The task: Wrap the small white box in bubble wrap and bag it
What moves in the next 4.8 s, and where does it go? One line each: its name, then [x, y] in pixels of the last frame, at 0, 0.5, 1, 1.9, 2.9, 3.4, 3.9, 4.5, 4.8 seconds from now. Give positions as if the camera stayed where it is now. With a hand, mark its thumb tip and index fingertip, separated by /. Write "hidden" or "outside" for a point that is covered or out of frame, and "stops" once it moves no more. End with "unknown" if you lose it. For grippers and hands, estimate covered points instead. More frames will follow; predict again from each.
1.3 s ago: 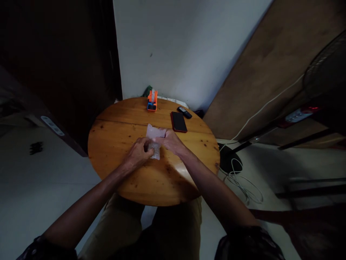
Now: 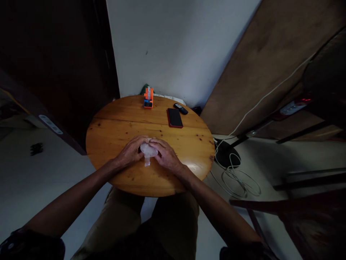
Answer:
small white box in bubble wrap pouch: [149, 150] [151, 145] [150, 142] [150, 144] stops
left hand: [145, 151]/[150, 144] [152, 146]/[153, 141] [153, 140]/[153, 135] [151, 139]/[151, 132] [151, 139]/[151, 131] [152, 139]/[151, 130] [151, 137]/[150, 131] [148, 140]/[148, 129] [148, 139]/[148, 130]
right hand: [153, 152]/[145, 144] [152, 142]/[151, 142] [152, 136]/[151, 137] [153, 137]/[151, 139] [155, 137]/[153, 131] [151, 131]/[151, 134] [151, 135]/[148, 137] [152, 135]/[148, 135] [152, 138]/[147, 139]

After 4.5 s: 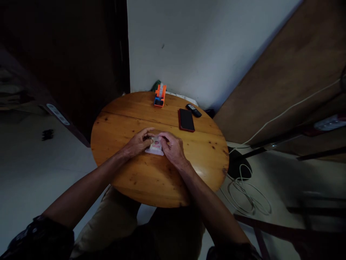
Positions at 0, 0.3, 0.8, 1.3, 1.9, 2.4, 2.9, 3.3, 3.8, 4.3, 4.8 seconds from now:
left hand: [155, 142]/[156, 129] [156, 141]/[156, 131] [155, 141]/[154, 141] [155, 141]/[155, 142] [158, 145]/[155, 142] [156, 145]/[156, 132] [156, 144]/[155, 127] [156, 144]/[155, 127] [148, 137]/[149, 128] [154, 140]/[151, 138] [155, 142]/[154, 137]
right hand: [160, 137]/[155, 137] [160, 140]/[154, 141] [161, 145]/[152, 144] [161, 148]/[152, 146] [162, 150]/[154, 150] [163, 145]/[159, 140] [164, 142]/[159, 140] [159, 144]/[154, 145] [172, 132]/[169, 134] [166, 136]/[166, 133] [159, 128]/[161, 133]

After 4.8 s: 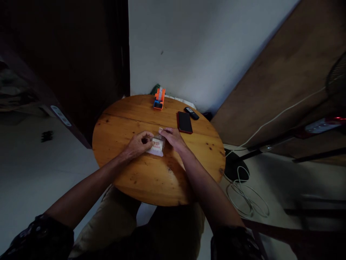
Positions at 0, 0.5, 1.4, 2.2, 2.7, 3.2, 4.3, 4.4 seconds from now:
right hand: [159, 130]/[160, 135] [161, 131]/[160, 134] [157, 142]/[154, 144] [159, 146]/[154, 149] [163, 139]/[158, 139] [156, 143]/[155, 132] [163, 140]/[160, 129] [161, 142]/[158, 131]

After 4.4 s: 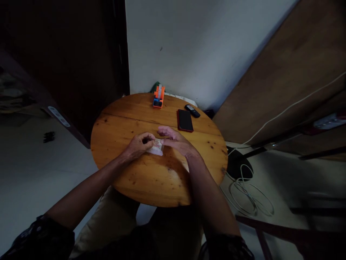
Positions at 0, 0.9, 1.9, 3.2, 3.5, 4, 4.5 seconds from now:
left hand: [156, 142]/[155, 141] [152, 141]/[154, 141] [150, 137]/[150, 130] [150, 138]/[151, 136] [153, 143]/[155, 138] stops
right hand: [160, 141]/[157, 129] [159, 150]/[155, 130] [158, 148]/[156, 125] [164, 130]/[163, 128] [161, 127]/[162, 123] [159, 135]/[155, 130] [164, 140]/[158, 134]

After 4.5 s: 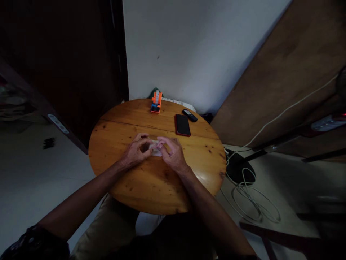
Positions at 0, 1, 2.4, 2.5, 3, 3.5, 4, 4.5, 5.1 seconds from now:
left hand: [151, 149]/[153, 144] [144, 145]/[147, 142] [137, 141]/[140, 135] [138, 141]/[141, 136] [150, 153]/[147, 132] [152, 150]/[149, 136] [151, 151]/[151, 139] stops
right hand: [160, 145]/[155, 139] [166, 141]/[165, 132] [164, 144]/[162, 133] [164, 143]/[163, 133] [156, 149]/[155, 141] [164, 140]/[163, 138] [159, 135]/[161, 141] [156, 133]/[157, 136] [155, 135]/[155, 137]

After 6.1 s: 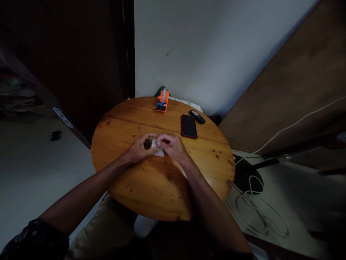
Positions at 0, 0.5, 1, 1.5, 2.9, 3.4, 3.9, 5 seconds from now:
left hand: [155, 150]/[157, 137] [155, 150]/[157, 143] [155, 150]/[156, 145] [155, 150]/[156, 145] [151, 149]/[152, 133] [156, 151]/[155, 133] stops
right hand: [158, 142]/[157, 144] [157, 144]/[156, 147] [157, 145]/[156, 147] [159, 143]/[155, 145] [158, 146]/[155, 142] [156, 142]/[155, 145] [163, 134]/[162, 137] [170, 129]/[171, 135]

